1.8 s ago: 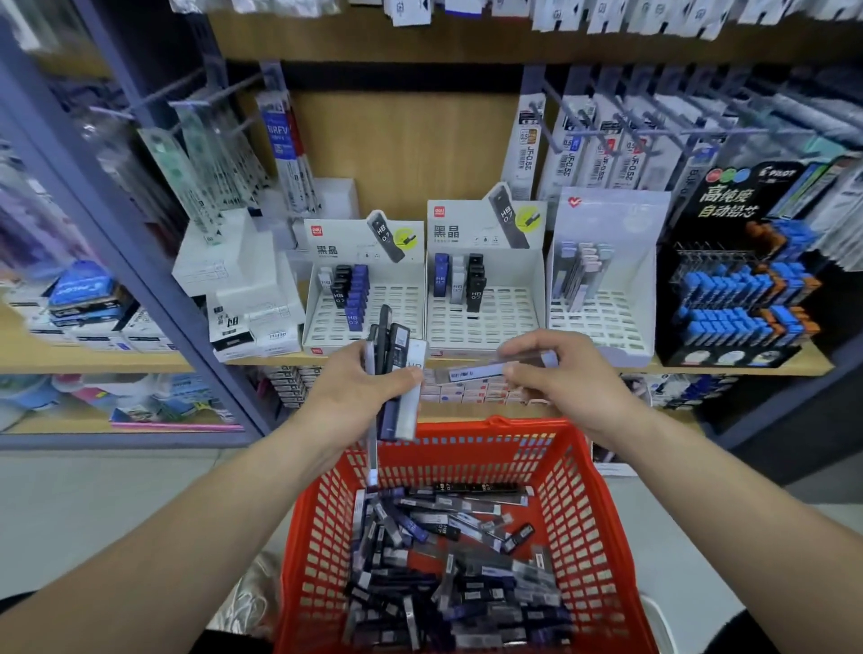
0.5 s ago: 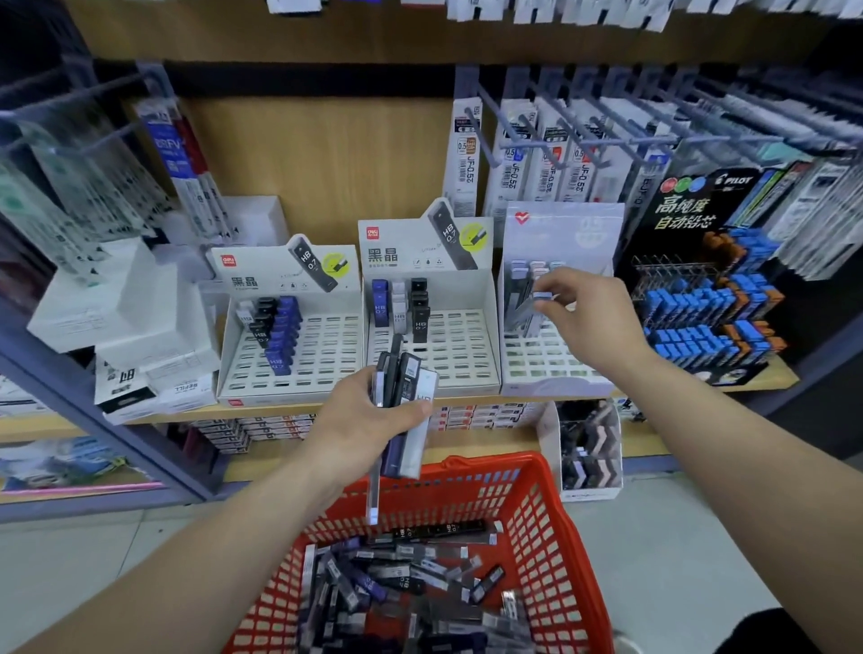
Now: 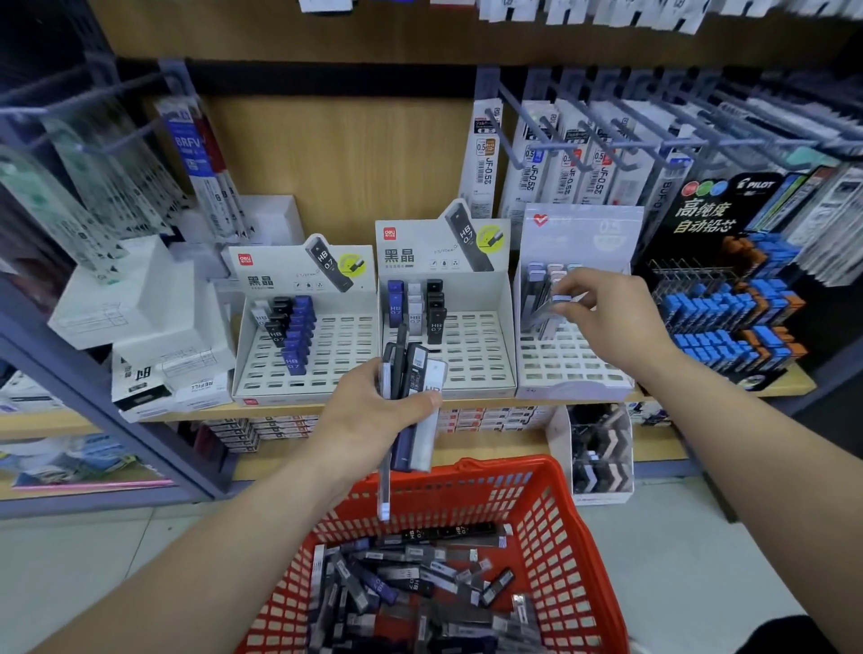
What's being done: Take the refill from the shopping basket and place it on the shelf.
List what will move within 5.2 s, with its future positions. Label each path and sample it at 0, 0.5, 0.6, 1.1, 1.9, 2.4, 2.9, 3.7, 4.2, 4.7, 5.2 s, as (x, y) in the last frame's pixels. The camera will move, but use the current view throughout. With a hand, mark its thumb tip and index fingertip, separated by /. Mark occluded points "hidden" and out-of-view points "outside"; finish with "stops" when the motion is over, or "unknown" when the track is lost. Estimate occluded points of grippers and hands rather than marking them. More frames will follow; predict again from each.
bunch of refill cases: (406, 405) (406, 406) (403, 404) (403, 411) (312, 415) (311, 409) (334, 416) (334, 428) (239, 430) (126, 431) (145, 424)
white refill case: (427, 415) (424, 418) (423, 416) (428, 429) (418, 320) (411, 323) (402, 320) (402, 320) hidden hidden hidden
black refill case: hidden hidden hidden hidden (327, 384) (327, 382) (351, 391) (399, 351) (312, 352) (261, 340) (254, 340)
black HB refill case: hidden hidden hidden hidden (316, 364) (318, 367) (346, 374) (344, 384) (247, 388) (134, 382) (154, 384)
blue HB refill case: hidden hidden hidden hidden (315, 462) (316, 460) (333, 469) (342, 443) (249, 450) (139, 448) (157, 448)
left hand: (438, 388)/(424, 374) (436, 390)/(424, 378) (433, 388)/(421, 378) (441, 401)/(428, 384) (352, 403)/(335, 398) (346, 400)/(311, 378) (379, 415)/(362, 397) (374, 417)/(357, 412) (272, 425)/(260, 410) (167, 412)/(157, 411) (184, 414)/(173, 410)
right hand: (556, 304)/(556, 300) (544, 278)/(539, 273) (541, 285)/(538, 276) (429, 375)/(433, 379) (430, 307)/(431, 307) (419, 305)/(416, 305) (366, 364)/(360, 375) (403, 351)/(385, 357) (307, 325)/(305, 318) (271, 334)/(270, 326) (266, 323)/(264, 324)

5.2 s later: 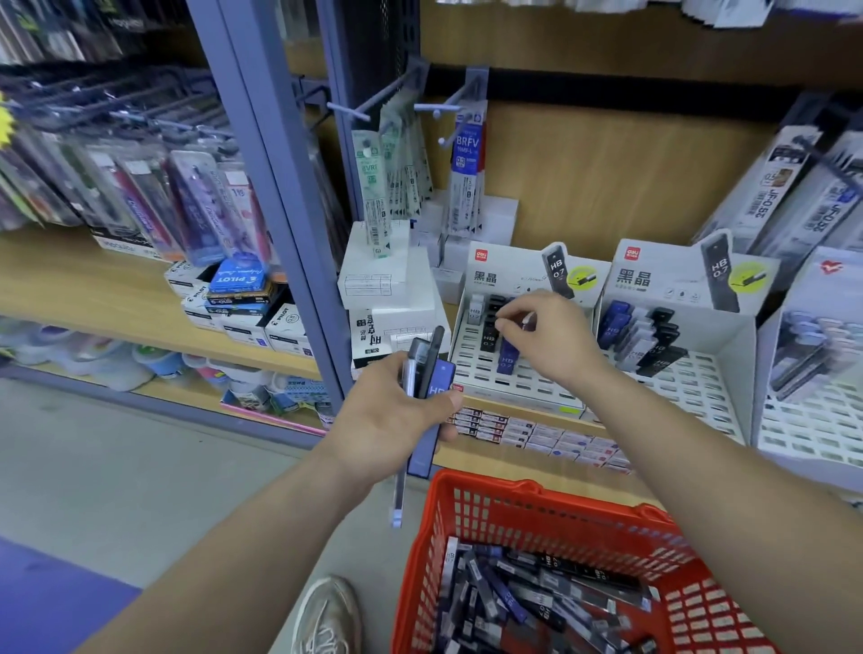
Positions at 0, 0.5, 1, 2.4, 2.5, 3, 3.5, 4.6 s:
bunch of refill cases: (425, 391) (468, 417) (450, 419) (453, 388) (467, 388) (495, 389) (532, 405) (511, 399)
black HB refill case: (431, 356) (468, 385) (522, 336) (493, 361) hidden hidden hidden hidden
blue HB refill case: (431, 415) (471, 445) (454, 436) (468, 404) (480, 405) (522, 412) (586, 449) (620, 332)
long clear refill case: hidden hidden hidden hidden hidden (498, 436) (528, 446) (499, 463)
left hand: (460, 391)/(445, 384) (502, 427)/(490, 408) (484, 419)/(472, 402) (495, 374)/(474, 371) (503, 376)/(486, 374) (537, 373)/(536, 374) (581, 402)/(561, 393) (559, 418)/(538, 396)
right hand: (501, 319)/(496, 319) (475, 373)/(484, 358) (550, 317)/(543, 309) (469, 443)/(487, 397) (475, 443)/(503, 390) (531, 456)/(541, 385) (587, 463)/(585, 385) (627, 324)/(628, 319)

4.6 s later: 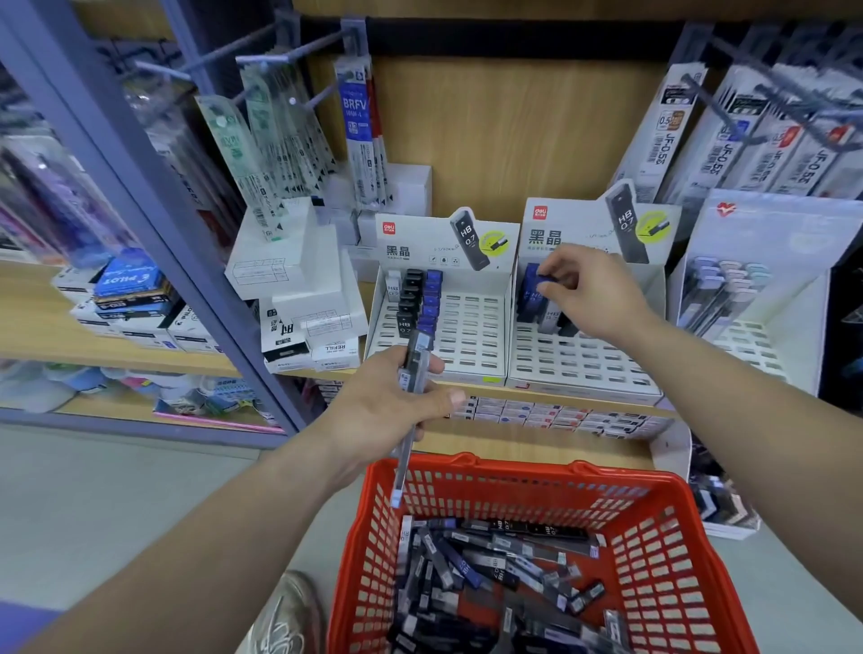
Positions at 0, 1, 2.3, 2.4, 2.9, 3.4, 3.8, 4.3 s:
bunch of refill cases: (414, 378) (526, 394) (533, 369) (547, 373) (575, 400) (582, 390) stops
long clear refill case: (405, 445) (529, 447) (632, 415) (660, 398) (742, 318) (730, 318) (719, 316) (709, 315)
left hand: (461, 391)/(444, 371) (579, 420)/(565, 414) (567, 392)/(564, 378) (570, 395)/(576, 379) (605, 407)/(595, 399) stops
right hand: (541, 287)/(539, 281) (576, 375)/(580, 384) (614, 416)/(600, 319) (643, 397)/(633, 321) (766, 298)/(771, 289) (750, 305)/(757, 297) (742, 296)/(731, 289) (728, 307)/(722, 278)

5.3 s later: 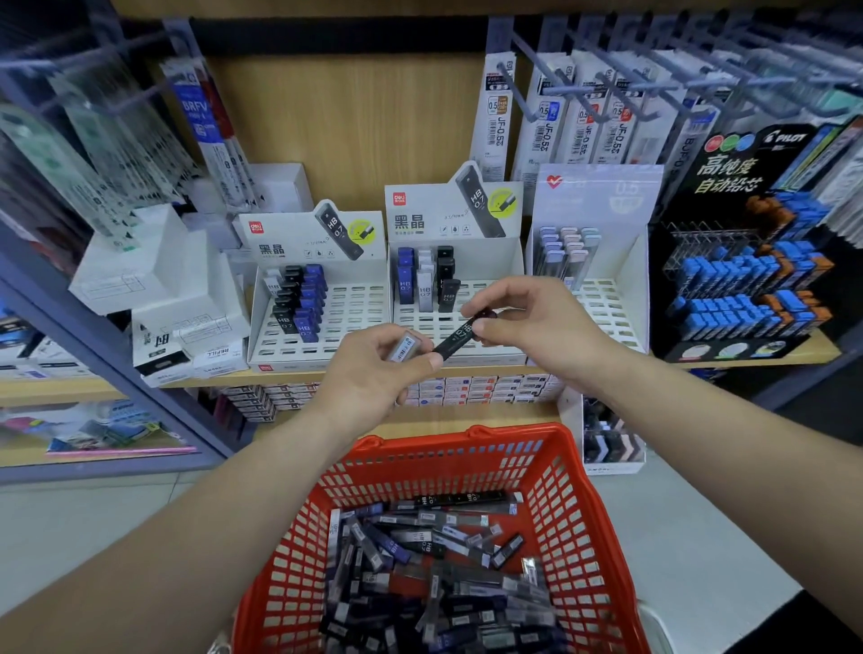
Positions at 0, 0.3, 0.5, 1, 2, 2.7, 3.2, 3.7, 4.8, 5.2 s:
black HB 0.7 refill case: (461, 336) (452, 347) (455, 337) (457, 302) (452, 296) stops
white HB refill case: (402, 351) (403, 356) (388, 360) (345, 350) (366, 357) (285, 308) (253, 301) (262, 289) (273, 301) (273, 301)
left hand: (437, 355)/(431, 351) (435, 369)/(427, 359) (403, 368)/(408, 353) (350, 364)/(358, 352) (372, 375)/(373, 360) (266, 328)/(262, 320) (227, 332)/(222, 319) (258, 385)/(255, 347) (321, 455)/(319, 435) (389, 594)/(377, 562)
right hand: (475, 328)/(470, 314) (470, 329)/(464, 301) (474, 307)/(472, 297) (471, 294)/(462, 286) (364, 337)/(367, 345) (316, 296)/(315, 279) (250, 294)/(242, 267) (260, 272)/(259, 267) (378, 377)/(378, 368) (482, 546)/(493, 511)

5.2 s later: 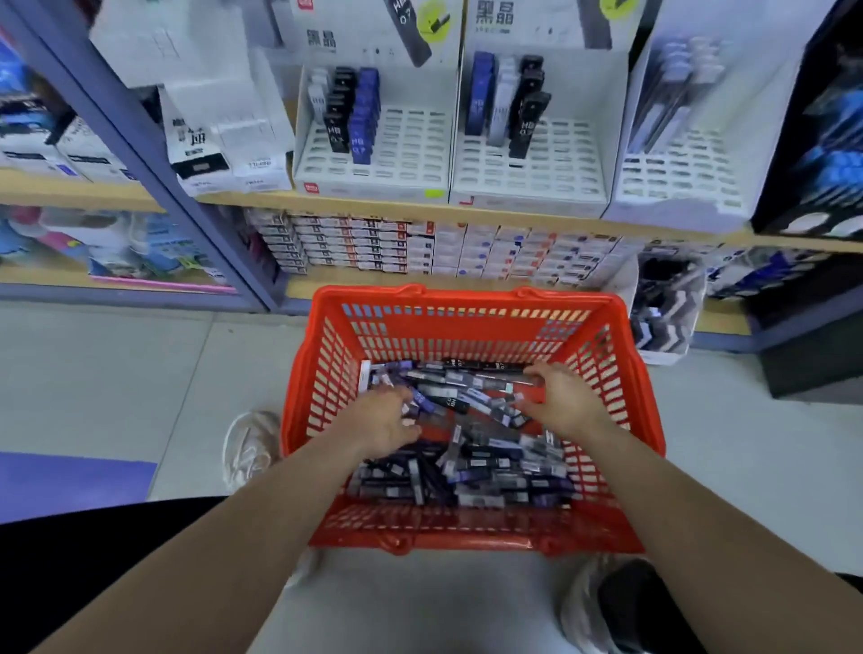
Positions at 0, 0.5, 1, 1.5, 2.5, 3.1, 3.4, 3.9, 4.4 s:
long pale teal refill case: hidden hidden hidden hidden hidden (476, 426) (475, 427) (480, 427) (490, 407)
left hand: (421, 426)/(410, 401) (417, 412)/(408, 357) (432, 410)/(416, 382) (446, 423)/(433, 391) (450, 400)/(446, 412) (455, 396)/(442, 392) (464, 404)/(449, 394) (465, 404)/(446, 401) (464, 413)/(447, 397)
right hand: (514, 400)/(526, 373) (473, 408)/(500, 359) (472, 418)/(492, 381) (474, 420)/(475, 397) (443, 415)/(445, 403) (450, 403)/(462, 392) (458, 404)/(461, 394) (459, 407)/(462, 397) (472, 384)/(465, 386)

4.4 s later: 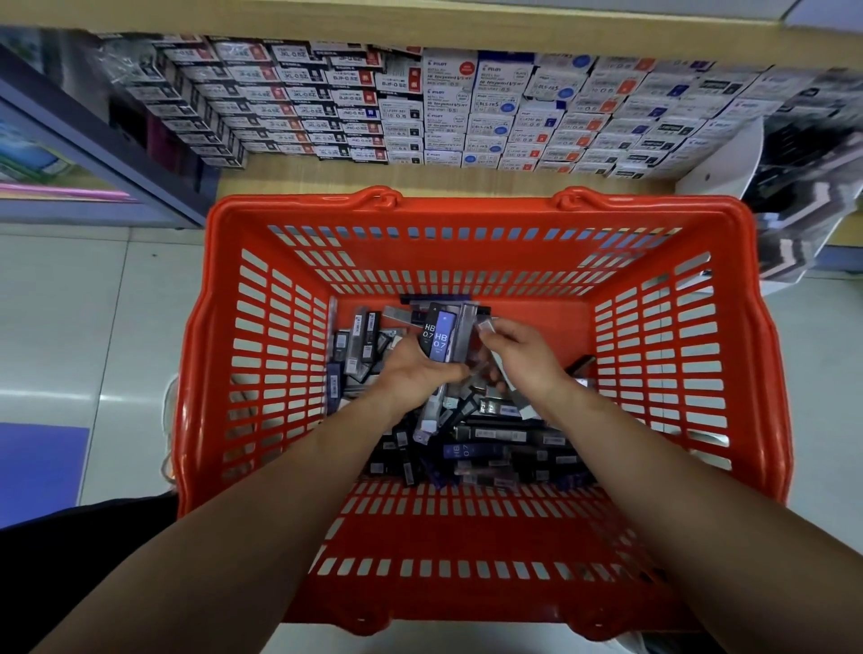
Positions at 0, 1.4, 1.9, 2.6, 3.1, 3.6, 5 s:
handful of mixed refill cases: (442, 359) hidden outside outside outside outside hidden

